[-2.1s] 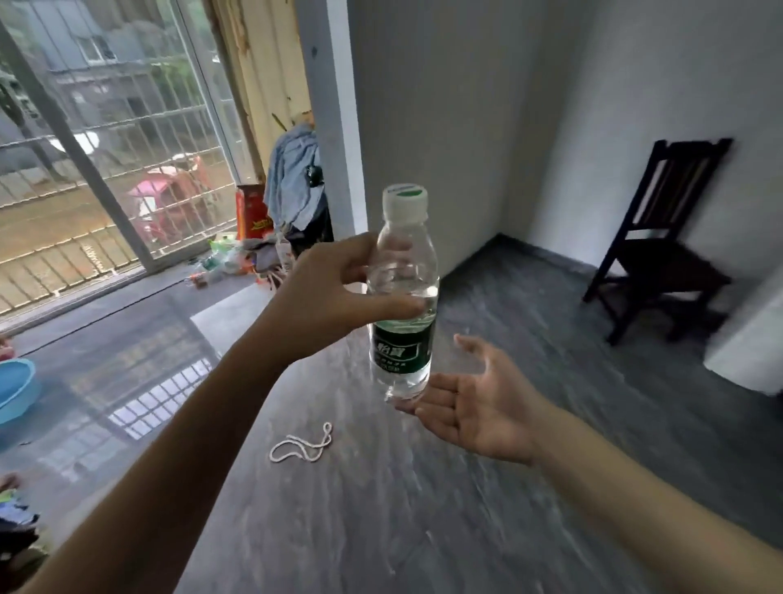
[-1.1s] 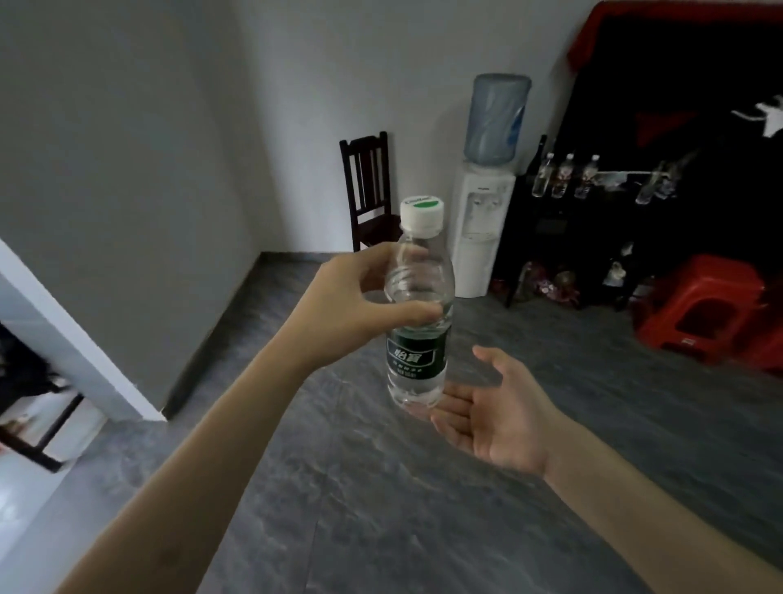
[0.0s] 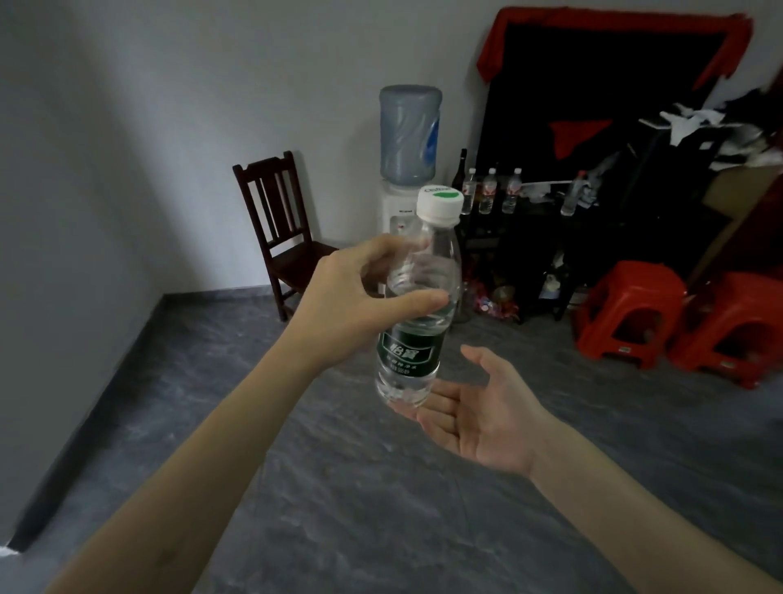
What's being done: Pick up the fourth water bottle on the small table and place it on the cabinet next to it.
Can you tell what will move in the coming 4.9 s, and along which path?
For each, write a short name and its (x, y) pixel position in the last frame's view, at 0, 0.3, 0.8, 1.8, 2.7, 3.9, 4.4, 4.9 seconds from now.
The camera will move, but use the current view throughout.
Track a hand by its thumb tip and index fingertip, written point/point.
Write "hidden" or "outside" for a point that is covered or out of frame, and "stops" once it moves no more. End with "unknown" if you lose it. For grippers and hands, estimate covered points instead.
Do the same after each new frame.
green-label water bottle: (420, 300) (385, 227) (411, 197) (447, 139) (485, 138) (516, 204) (520, 195) (521, 198)
left hand: (441, 298)/(426, 254) (387, 207)/(383, 178) (417, 174)/(413, 153) (456, 117)/(454, 104) (489, 115)/(493, 108) (523, 184)/(521, 177) (525, 192)/(522, 186) (517, 193)/(517, 186)
right hand: (456, 348)/(402, 388) (425, 271)/(379, 308) (439, 228)/(400, 255) (465, 159)/(440, 177) (499, 152)/(479, 163) (532, 209)/(517, 217) (530, 208)/(521, 215) (525, 201)/(524, 205)

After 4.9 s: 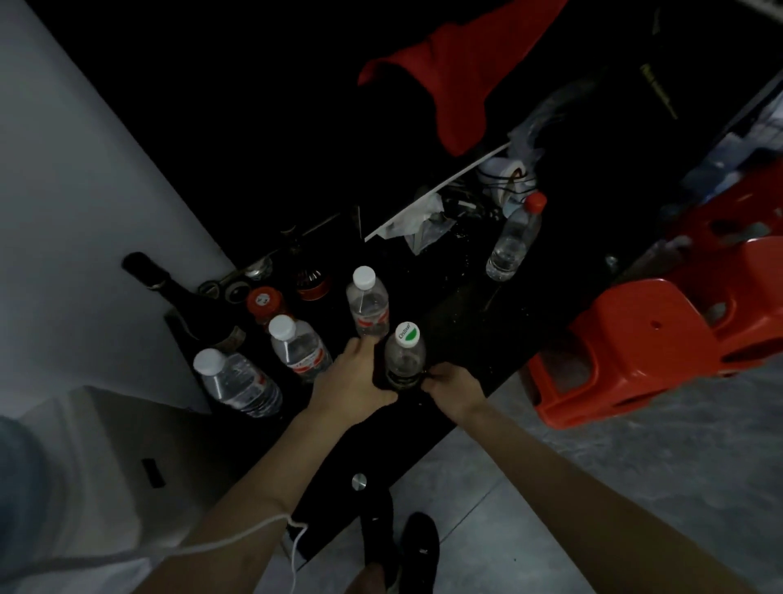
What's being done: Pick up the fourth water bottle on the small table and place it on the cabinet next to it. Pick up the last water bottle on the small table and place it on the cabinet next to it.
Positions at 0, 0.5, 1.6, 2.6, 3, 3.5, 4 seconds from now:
left hand: (397, 394)/(382, 337) (308, 459)/(286, 394) unknown
right hand: (424, 380)/(423, 385) (420, 456)/(422, 394) unknown

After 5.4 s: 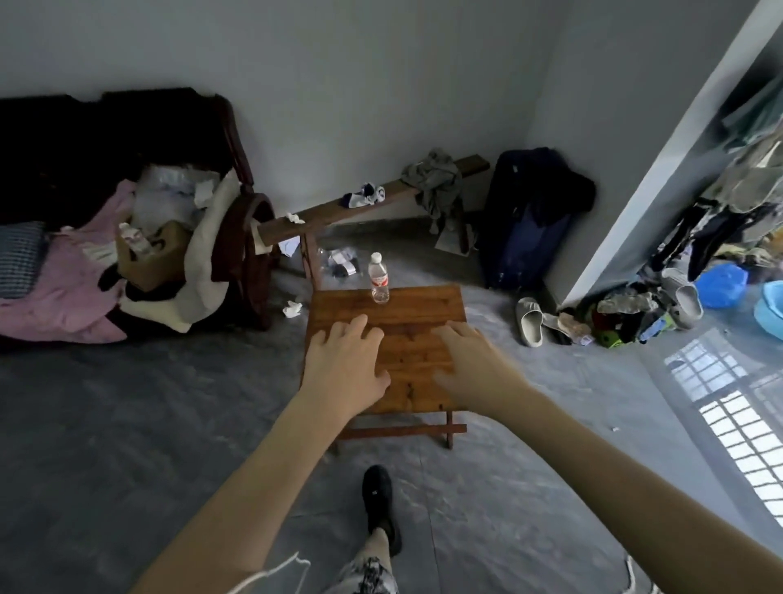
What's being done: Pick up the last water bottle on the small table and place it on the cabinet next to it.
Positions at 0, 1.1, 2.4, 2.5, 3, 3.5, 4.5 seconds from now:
red-label water bottle: (379, 279) (379, 279) (383, 240) (388, 224) (435, 150) (480, 99) (509, 140)
left hand: (389, 368)/(381, 330) (375, 275)/(368, 265) (392, 247)/(380, 233) (397, 230)/(386, 217) (445, 162)/(432, 137) (495, 91)/(483, 68) (500, 134)/(526, 99)
right hand: (437, 372)/(428, 331) (403, 274)/(402, 270) (402, 284)/(406, 276) (403, 270)/(405, 266) (446, 210)/(431, 212) (490, 157)/(467, 160) (497, 201)/(477, 202)

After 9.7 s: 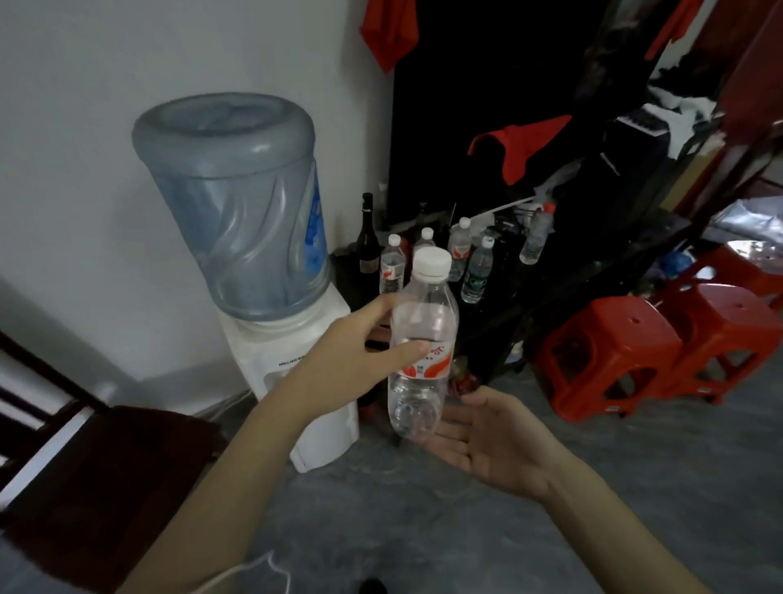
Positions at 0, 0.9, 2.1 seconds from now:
red-label water bottle: (422, 347) (447, 267) (449, 276)
left hand: (424, 344)/(425, 299) (454, 260)/(447, 238) (453, 284)/(444, 270)
right hand: (455, 404)/(414, 416) (464, 296)/(454, 298) (459, 301)/(453, 300)

